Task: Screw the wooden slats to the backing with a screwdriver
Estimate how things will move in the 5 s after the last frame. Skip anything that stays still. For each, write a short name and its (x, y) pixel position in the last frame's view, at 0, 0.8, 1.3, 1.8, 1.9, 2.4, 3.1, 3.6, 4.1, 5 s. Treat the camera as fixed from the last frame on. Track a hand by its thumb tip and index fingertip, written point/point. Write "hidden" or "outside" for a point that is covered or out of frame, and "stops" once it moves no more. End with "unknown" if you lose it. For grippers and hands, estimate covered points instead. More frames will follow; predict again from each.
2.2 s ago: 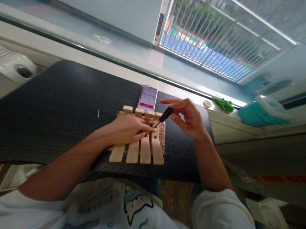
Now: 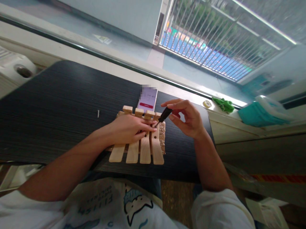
right hand: (169, 117)/(167, 110) (166, 117)/(164, 109) (163, 120)/(166, 109) (163, 118)/(169, 109) (163, 117)/(168, 108) (163, 117)/(167, 109) (167, 116)/(167, 106) (165, 117)/(164, 108) (162, 117)/(165, 106) (162, 115)/(167, 106)

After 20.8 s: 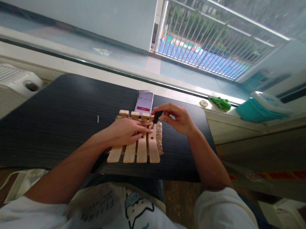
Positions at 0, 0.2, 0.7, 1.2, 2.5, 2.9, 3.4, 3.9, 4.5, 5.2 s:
right hand: (158, 118)/(153, 112) (157, 118)/(153, 110) (156, 117)/(155, 109) (154, 116)/(157, 109) (161, 117)/(156, 110) (158, 118)/(151, 113) (156, 120)/(153, 111) (154, 118)/(156, 110) (155, 115)/(159, 106) (159, 117)/(156, 110)

